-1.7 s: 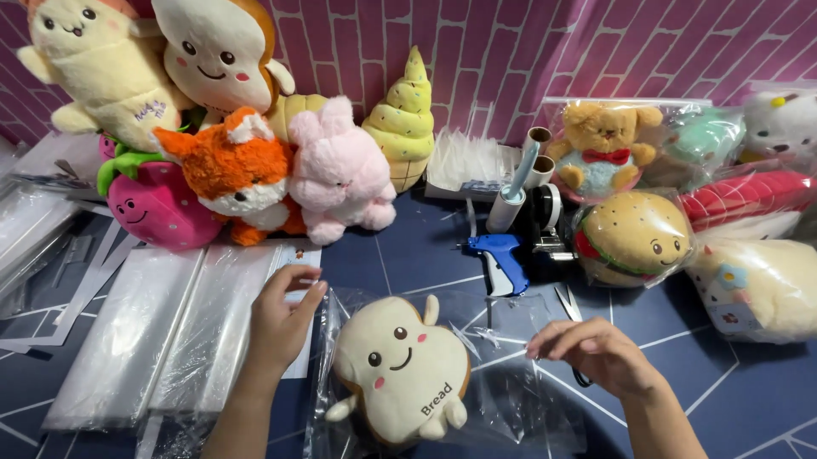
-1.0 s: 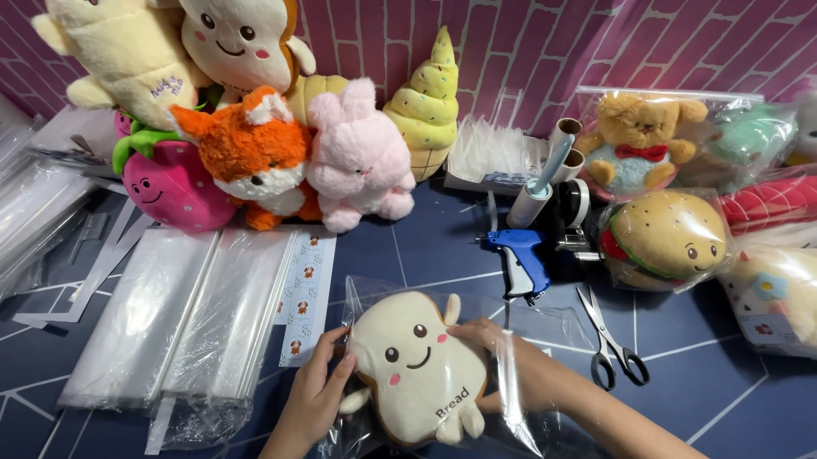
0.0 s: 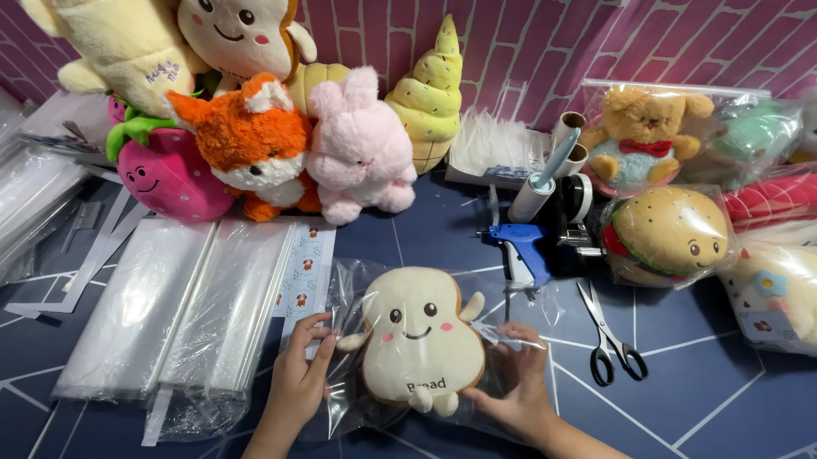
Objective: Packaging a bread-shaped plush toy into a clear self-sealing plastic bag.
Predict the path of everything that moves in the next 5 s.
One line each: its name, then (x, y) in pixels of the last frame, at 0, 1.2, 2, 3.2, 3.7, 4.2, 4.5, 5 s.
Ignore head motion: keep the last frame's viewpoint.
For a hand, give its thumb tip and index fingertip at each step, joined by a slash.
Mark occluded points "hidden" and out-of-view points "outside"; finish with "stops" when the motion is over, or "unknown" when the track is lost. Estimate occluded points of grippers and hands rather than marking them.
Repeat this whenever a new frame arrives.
small bread-slice plush toy: (419, 337) (394, 362) (406, 363) (409, 322) (435, 339) (434, 329) (434, 348) (452, 353)
clear self-sealing plastic bag: (437, 349) (431, 364) (442, 366) (448, 284) (443, 300) (435, 297) (431, 318) (446, 317)
left hand: (330, 338)/(331, 319) (347, 371)/(347, 316) (352, 371)/(353, 314) (377, 379)/(316, 297) (389, 302)/(382, 263) (357, 291)/(344, 252) (388, 334)/(374, 277) (408, 350)/(385, 288)
right hand: (469, 390)/(508, 342) (460, 398)/(457, 373) (492, 370)/(479, 344) (514, 293)/(495, 282) (504, 275)/(485, 260) (479, 350)/(491, 290) (493, 347)/(489, 306) (508, 317)/(515, 333)

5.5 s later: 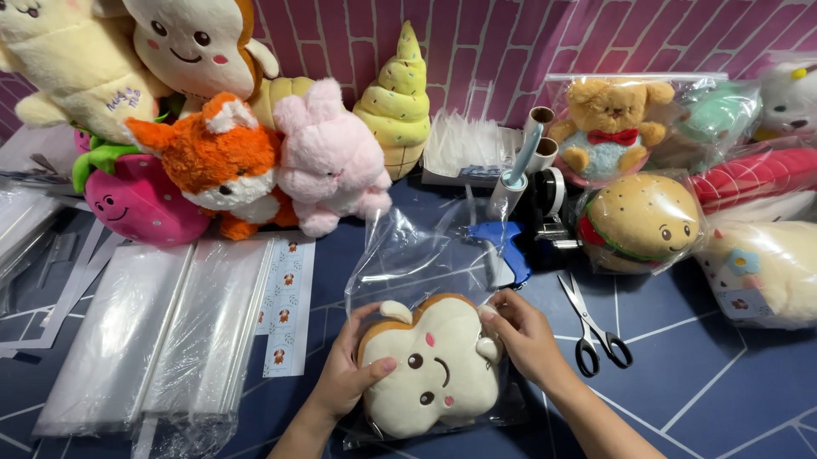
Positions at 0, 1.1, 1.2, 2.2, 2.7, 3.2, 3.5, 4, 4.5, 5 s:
small bread-slice plush toy: (428, 366) (420, 356) (417, 356) (416, 318) (416, 316) (417, 319) (418, 327) (416, 325) stops
clear self-sealing plastic bag: (428, 326) (425, 311) (424, 310) (458, 328) (461, 325) (455, 329) (452, 338) (447, 337) (457, 322) (454, 324)
left hand: (395, 362)/(383, 306) (394, 371)/(381, 312) (391, 367)/(377, 311) (374, 304)/(359, 269) (356, 326)/(342, 278) (369, 339)/(346, 277) (372, 342)/(355, 280) (370, 343)/(358, 285) (331, 329)/(303, 290) (388, 375)/(354, 307)
right hand: (481, 311)/(489, 320) (490, 345)/(499, 345) (483, 346)/(494, 346) (577, 327)/(566, 299) (553, 331)/(541, 322) (487, 361)/(451, 346) (466, 387)/(422, 360) (462, 405)/(435, 402) (591, 291)/(575, 289) (474, 323)/(472, 309)

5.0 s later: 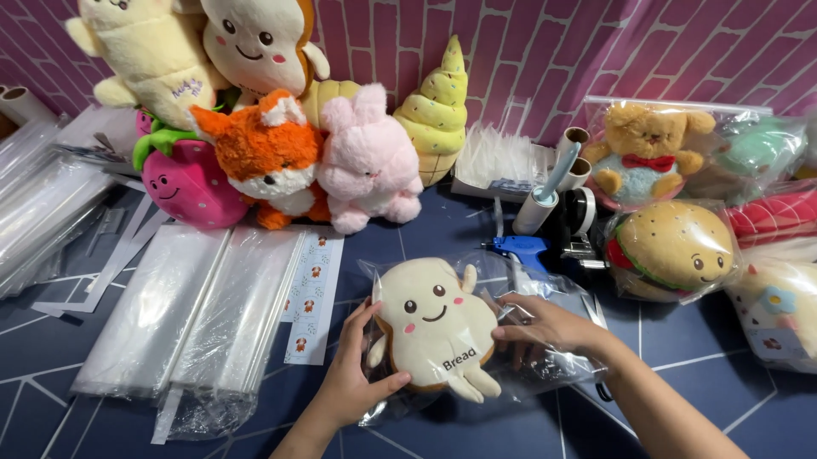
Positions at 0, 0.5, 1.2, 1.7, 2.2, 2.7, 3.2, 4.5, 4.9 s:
small bread-slice plush toy: (433, 325) (436, 338) (437, 339) (417, 343) (406, 344) (411, 351) (415, 351) (427, 322) (426, 315)
clear self-sealing plastic bag: (475, 331) (468, 347) (462, 351) (450, 352) (440, 352) (452, 338) (449, 331) (439, 290) (442, 282)
left hand: (407, 373)/(379, 304) (373, 355)/(350, 296) (369, 318)/(370, 292) (359, 319)/(361, 294) (351, 315)/(358, 292) (336, 334)/(328, 313) (390, 302)/(368, 282) (342, 305)/(355, 302) (349, 295)/(364, 282)
right hand: (495, 333)/(492, 319) (474, 329)/(468, 311) (472, 331)/(492, 329) (495, 344)/(481, 300) (489, 371)/(476, 314) (574, 261)/(544, 261) (571, 291)/(570, 311) (533, 300)/(517, 304) (527, 293)/(513, 287)

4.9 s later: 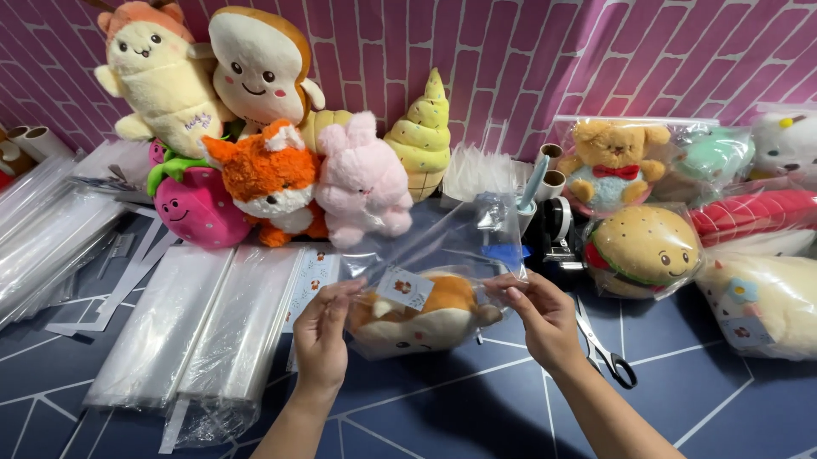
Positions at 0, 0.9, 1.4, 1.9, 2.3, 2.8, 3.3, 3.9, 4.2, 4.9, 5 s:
small bread-slice plush toy: (416, 315) (427, 317) (428, 322) (422, 323) (428, 329) (420, 329) (424, 322) (428, 317) (428, 318) (437, 318) (442, 323)
clear self-sealing plastic bag: (429, 283) (427, 284) (425, 287) (425, 286) (434, 293) (424, 300) (426, 303) (434, 293) (433, 291) (447, 293) (449, 296)
left hand: (344, 298)/(358, 287) (355, 311)/(361, 295) (389, 312)/(374, 304) (391, 304)/(398, 283) (403, 331)/(408, 287) (329, 283)/(345, 280) (323, 273)/(333, 267) (315, 265)/(318, 261) (315, 258)/(320, 257) (310, 247)/(333, 243) (318, 248)/(340, 244)
right hand: (508, 291)/(496, 285) (516, 323)/(511, 315) (498, 311)/(486, 291) (490, 327)/(481, 310) (503, 306)/(490, 279) (514, 271)/(505, 261) (530, 256)/(523, 259) (543, 249)/(551, 220) (554, 233)/(541, 237) (576, 227)/(569, 231) (586, 229)/(578, 235)

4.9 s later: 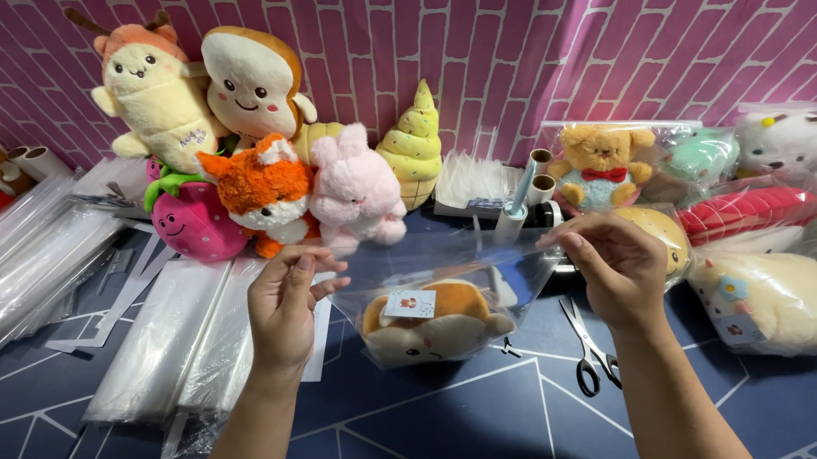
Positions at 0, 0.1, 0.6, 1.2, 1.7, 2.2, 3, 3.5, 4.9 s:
small bread-slice plush toy: (428, 324) (433, 328) (433, 336) (434, 331) (423, 327) (423, 327) (427, 335) (425, 336) (410, 314)
clear self-sealing plastic bag: (437, 298) (439, 301) (441, 311) (442, 306) (432, 298) (432, 302) (432, 306) (428, 328) (418, 289)
left hand: (302, 257)/(326, 253) (311, 258)/(332, 253) (331, 264)/(325, 254) (312, 261)/(322, 258) (326, 291)/(325, 247) (342, 298)/(351, 298) (340, 295)/(364, 300) (343, 340)/(370, 341) (306, 256)/(297, 247)
right hand: (559, 231)/(554, 235) (569, 232)/(562, 239) (571, 240)/(574, 242) (573, 243)/(568, 243) (541, 283)/(534, 226) (536, 286)/(537, 232) (515, 294)/(496, 305) (516, 320)/(493, 333) (537, 244)/(549, 235)

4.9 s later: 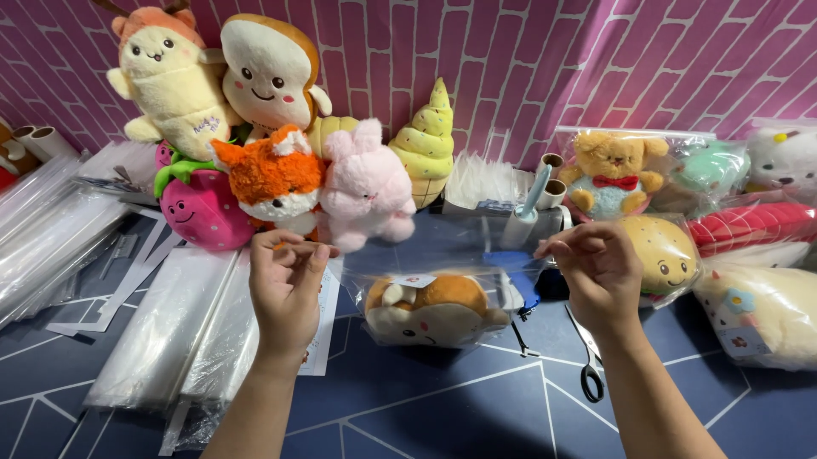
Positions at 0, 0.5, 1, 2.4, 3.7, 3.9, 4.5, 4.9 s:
clear self-sealing plastic bag: (434, 286) (428, 288) (429, 291) (432, 294) (431, 305) (435, 304) (437, 293) (431, 293)
left hand: (321, 248)/(312, 238) (314, 252)/(334, 249) (333, 267)/(336, 247) (318, 272)/(325, 263) (324, 272)/(331, 258) (328, 273)/(334, 264) (330, 261)/(326, 249) (321, 257)/(321, 252)
right hand: (553, 246)/(566, 237) (547, 245)/(532, 235) (532, 262)/(532, 240) (552, 257)/(547, 234) (551, 270)/(542, 263) (552, 262)/(542, 253) (562, 253)/(573, 232) (558, 255)/(562, 245)

